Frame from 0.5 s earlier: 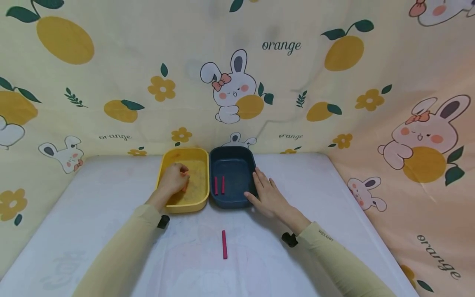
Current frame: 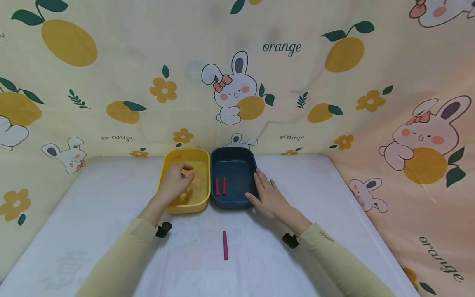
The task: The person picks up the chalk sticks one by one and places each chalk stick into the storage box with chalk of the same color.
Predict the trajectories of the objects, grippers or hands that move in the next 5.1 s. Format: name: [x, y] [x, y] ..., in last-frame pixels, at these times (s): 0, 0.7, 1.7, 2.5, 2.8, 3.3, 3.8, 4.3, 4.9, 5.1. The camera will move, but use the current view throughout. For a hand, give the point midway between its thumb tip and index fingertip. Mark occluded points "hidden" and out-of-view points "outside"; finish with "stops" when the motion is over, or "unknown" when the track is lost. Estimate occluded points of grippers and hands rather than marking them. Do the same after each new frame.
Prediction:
dark red chalk stick: [226, 245] [226, 245] [226, 245] [225, 244] [225, 245] [224, 240] [226, 238] [226, 229] [222, 222] [223, 219]
left hand: [198, 172] [216, 189] [234, 233] [234, 242] [235, 243] [231, 243] [231, 242] [233, 230] [232, 215] [231, 211]

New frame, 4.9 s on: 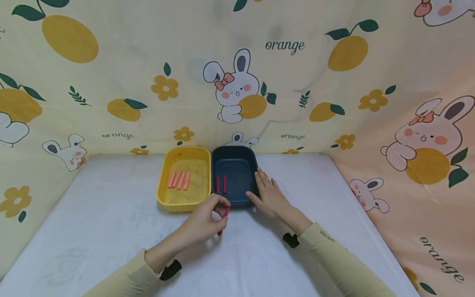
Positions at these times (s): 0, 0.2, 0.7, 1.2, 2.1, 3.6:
dark red chalk stick: [223, 221] [224, 218] [225, 204] [225, 188] [230, 180] [230, 184]
left hand: [233, 214] [232, 210] [231, 195] [230, 177] [235, 170] [235, 174]

